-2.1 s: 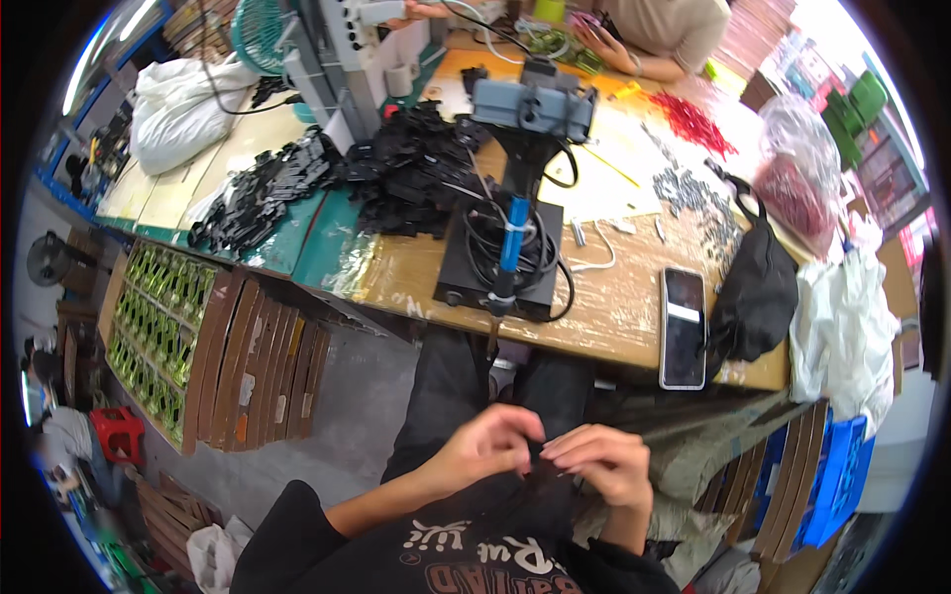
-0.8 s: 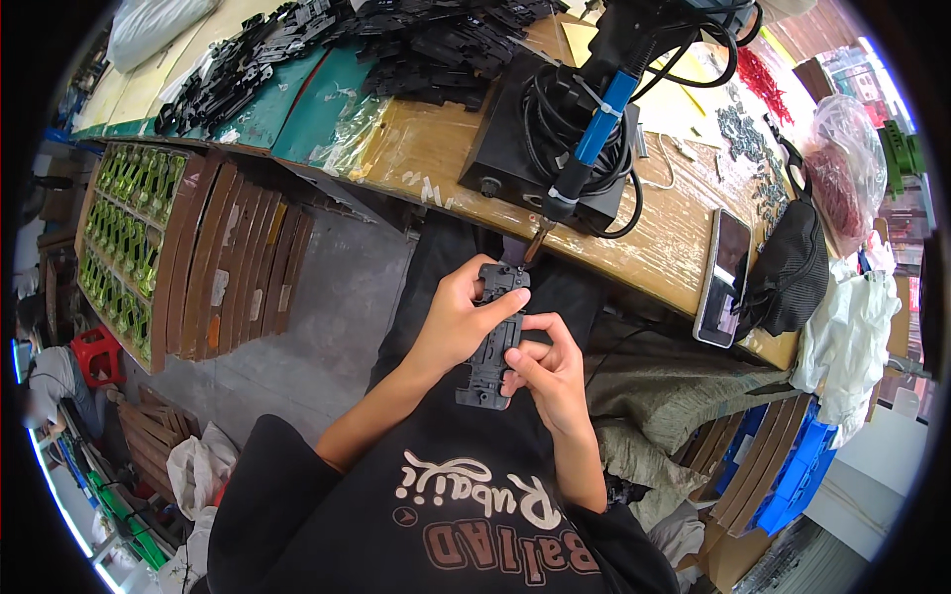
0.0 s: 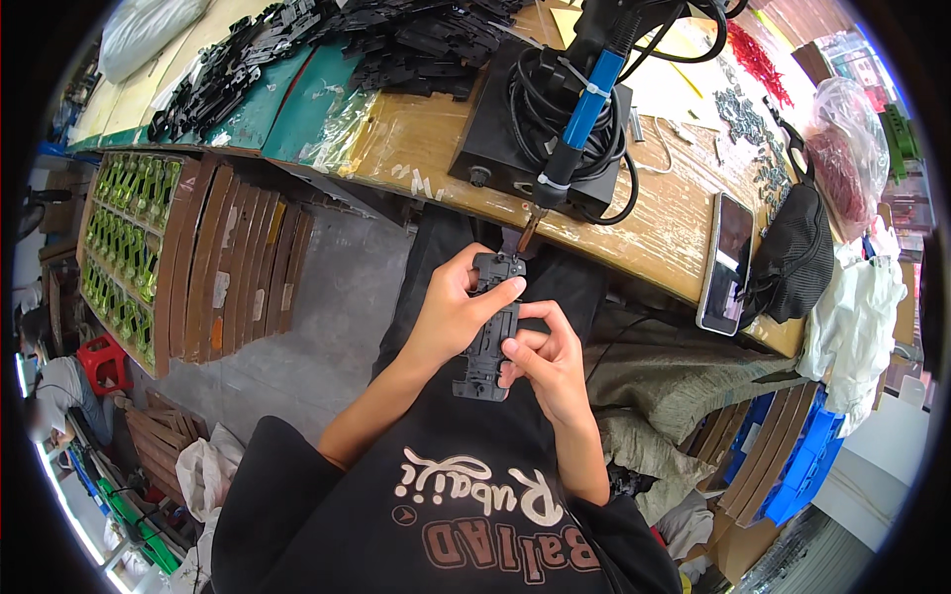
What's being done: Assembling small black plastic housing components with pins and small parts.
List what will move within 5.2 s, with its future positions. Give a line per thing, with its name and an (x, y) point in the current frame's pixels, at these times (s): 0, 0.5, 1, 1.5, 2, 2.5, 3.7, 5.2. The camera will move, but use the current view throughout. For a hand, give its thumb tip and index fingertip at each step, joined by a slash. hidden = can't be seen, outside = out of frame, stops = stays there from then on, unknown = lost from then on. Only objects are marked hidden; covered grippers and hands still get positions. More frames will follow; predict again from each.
black plastic housing: (489, 328) (488, 326) (489, 318) (488, 317) (489, 342) (750, 413) hidden hidden
left hand: (518, 283)/(505, 277) (516, 282)/(504, 273) (518, 275)/(503, 267) (517, 273)/(503, 263) (505, 306)/(497, 291) (475, 307)/(477, 305) (363, 96)/(346, 57) (363, 78)/(349, 62)

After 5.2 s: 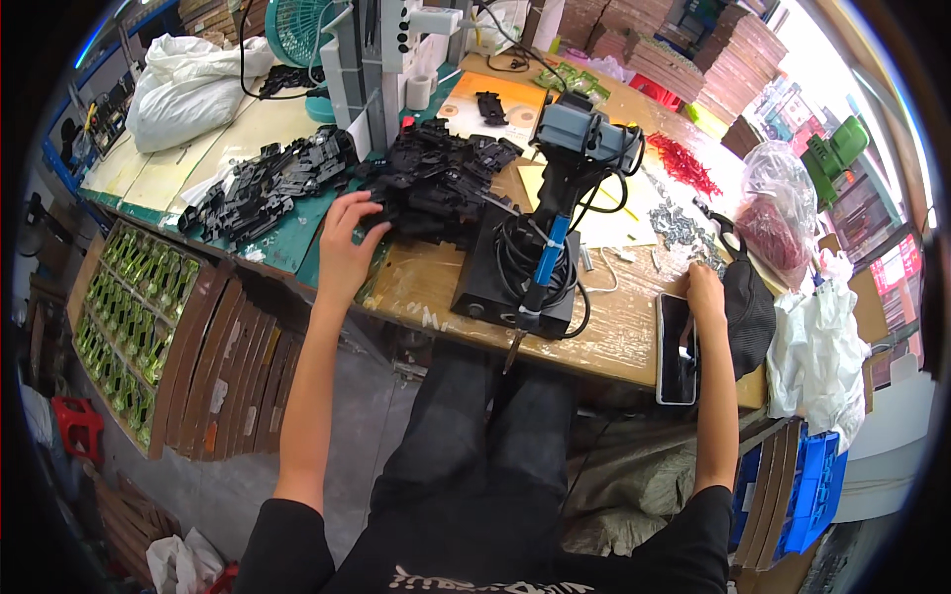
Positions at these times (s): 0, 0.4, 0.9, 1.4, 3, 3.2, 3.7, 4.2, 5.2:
black plastic housing: (389, 215) (376, 196) (346, 174) (310, 202) (498, 443) (488, 446) (484, 455) (488, 464) (485, 439)
small silver pin: hidden hidden hidden (698, 266) (558, 449) (544, 450) (541, 458) (540, 457) hidden
left hand: (381, 225)/(372, 209) (368, 210)/(363, 192) (338, 159)/(333, 149) (277, 184)/(267, 172) (477, 441)/(458, 400) (468, 445)/(444, 422) (469, 457)/(440, 445) (478, 473)/(445, 454) (491, 422)/(485, 395)
right hand: (694, 278)/(692, 279) (696, 269)/(698, 270) (691, 271)/(695, 267) (701, 270)/(705, 269) (555, 456)/(564, 441) (546, 460)/(557, 448) (542, 463)/(554, 451) (539, 461)/(545, 443) (513, 474)/(501, 439)

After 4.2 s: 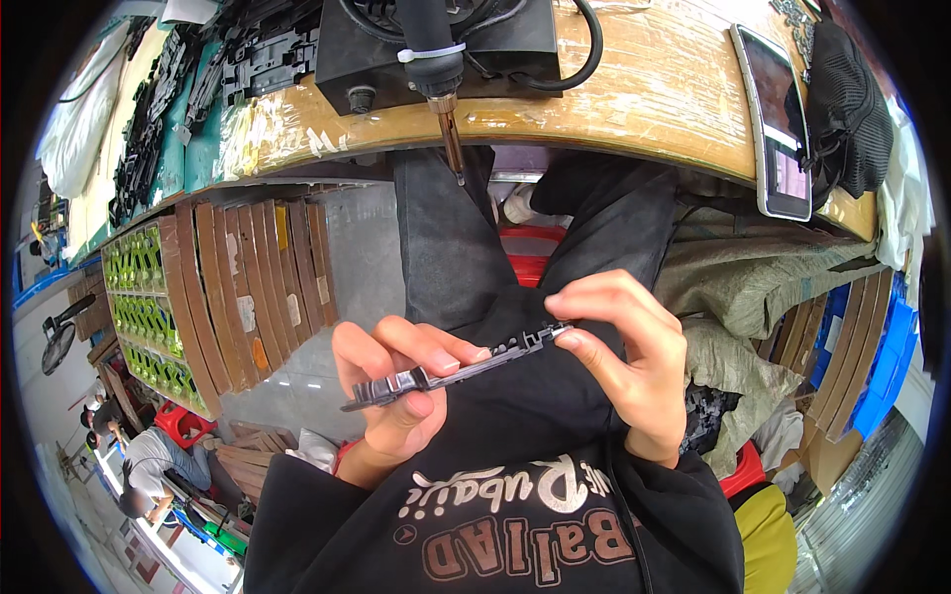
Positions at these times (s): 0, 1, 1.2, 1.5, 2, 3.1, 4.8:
black plastic housing: (456, 371) (475, 300) (470, 288) (467, 283) (466, 285) (465, 272) hidden
left hand: (424, 411)/(382, 372) (476, 272)/(465, 224) (472, 257)/(461, 209) (472, 251)/(461, 203) (473, 252)/(462, 203) (468, 237)/(461, 189) (223, 132)/(200, 120)
right hand: (561, 335)/(568, 305) (526, 352)/(508, 289) (523, 354)/(500, 280) (519, 355)/(500, 276) unknown

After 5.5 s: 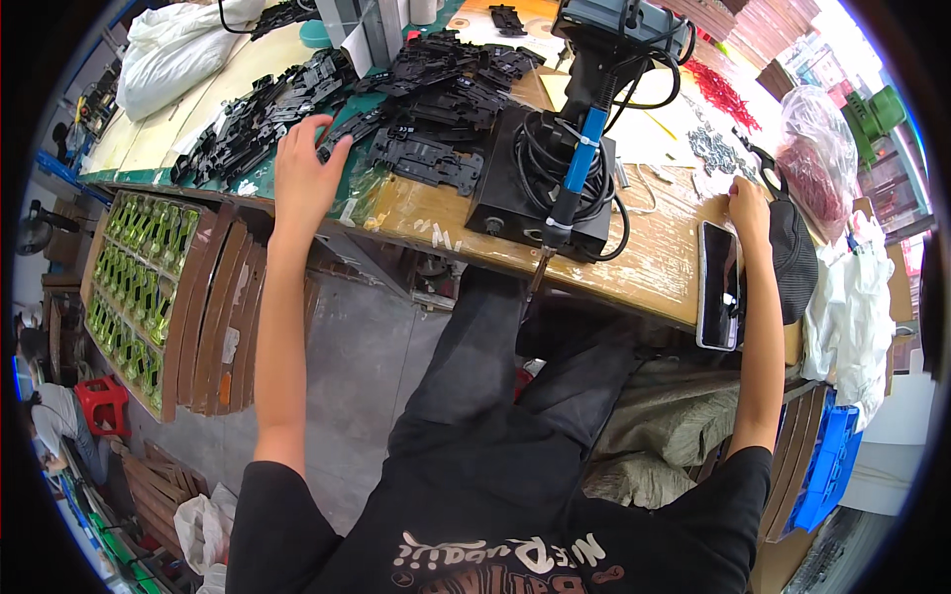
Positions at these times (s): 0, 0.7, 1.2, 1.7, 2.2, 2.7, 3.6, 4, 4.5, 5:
black plastic housing: (351, 134) (307, 118) (551, 351) (584, 374) (575, 406) (556, 411) (569, 400) (528, 417) (500, 360) (506, 363)
small silver pin: hidden (739, 250) (651, 364) (641, 387) (634, 384) (616, 393) (622, 377) hidden hidden hidden
left hand: (342, 140)/(327, 121) (311, 159)/(282, 117) (547, 401)/(538, 368) (569, 422)/(562, 389) (546, 430)/(549, 413) (523, 428)/(534, 413) (527, 432)/(535, 406) (544, 392)/(575, 418) (512, 337)/(508, 315) (523, 338)/(517, 313)
right hand: (737, 191)/(736, 192) (737, 256)/(741, 242) (636, 371)/(662, 356) (629, 400)/(656, 387) (635, 395)/(652, 383) (620, 395)/(635, 391) (624, 380)/(644, 372) (587, 391)/(606, 377) (539, 390)/(534, 363) (530, 397)/(530, 371)

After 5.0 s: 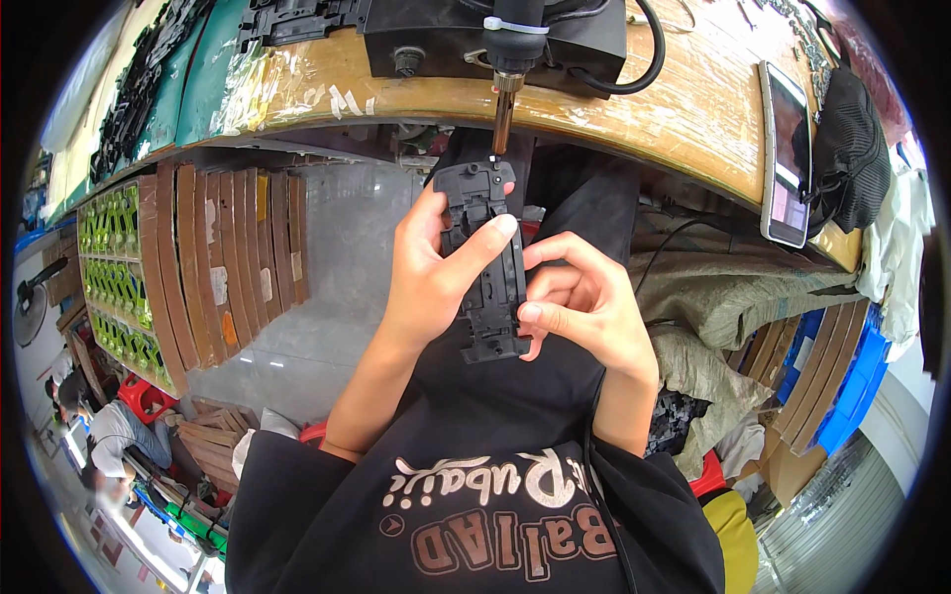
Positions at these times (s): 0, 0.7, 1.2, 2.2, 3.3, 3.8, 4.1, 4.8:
black plastic housing: (484, 263) (482, 262) (477, 251) (475, 251) (705, 315) (789, 365) (788, 306) hidden
black plastic housing: hidden hidden hidden hidden hidden hidden (171, 80) (184, 264)
left hand: (504, 224)/(494, 185) (504, 227)/(495, 188) (499, 215)/(490, 177) (498, 220)/(489, 182) (322, 150)/(310, 106) (220, 42)/(201, 27) (149, 97)/(153, 81) (156, 266)/(148, 217)
right hand: (524, 311)/(524, 268) (518, 313)/(521, 270) (514, 298)/(517, 257) (513, 300)/(513, 258) (702, 346)/(719, 310) (785, 360)/(780, 366) (778, 295)/(784, 306) (832, 312)/(839, 321)

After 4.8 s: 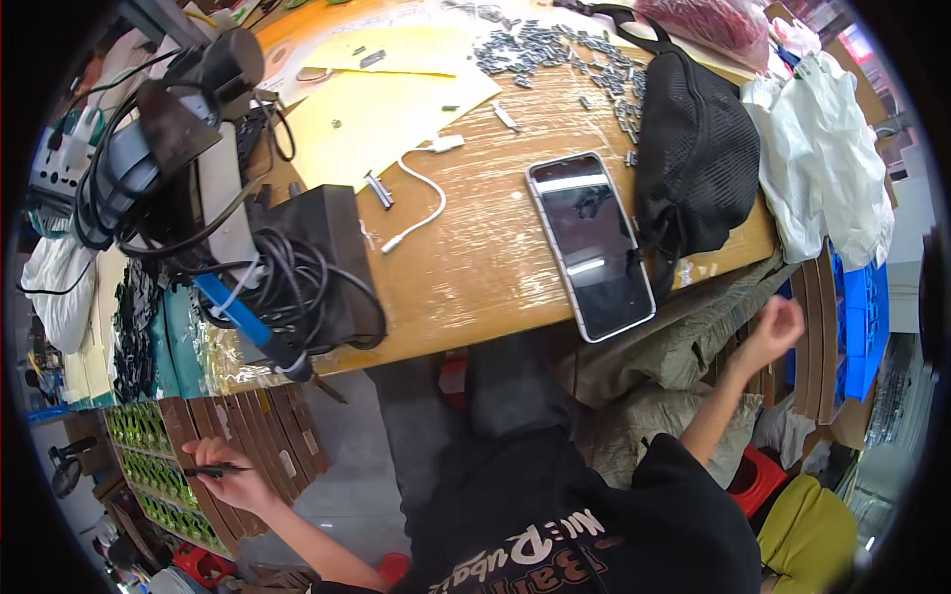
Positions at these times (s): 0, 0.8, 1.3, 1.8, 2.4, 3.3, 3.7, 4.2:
black plastic housing: (217, 471) (395, 464) (443, 474) (405, 514) (388, 537) (384, 527) (424, 508) (407, 470)
small silver pin: hidden (590, 101) (485, 399) (486, 510) (466, 502) (450, 488) hidden hidden
left hand: (200, 473)/(184, 443) (407, 478)/(420, 427) (437, 466)/(457, 430) (392, 499)/(391, 488) (381, 533)/(376, 517) (386, 553)/(362, 525) (389, 451)/(425, 443) (397, 446)/(395, 417)
right hand: (774, 300)/(788, 301) (595, 109)/(598, 101) (498, 399)/(487, 374) (497, 514)/(503, 501) (476, 504)/(482, 490) (455, 497)/(451, 484) (459, 460)/(451, 455) (425, 430)/(417, 407)

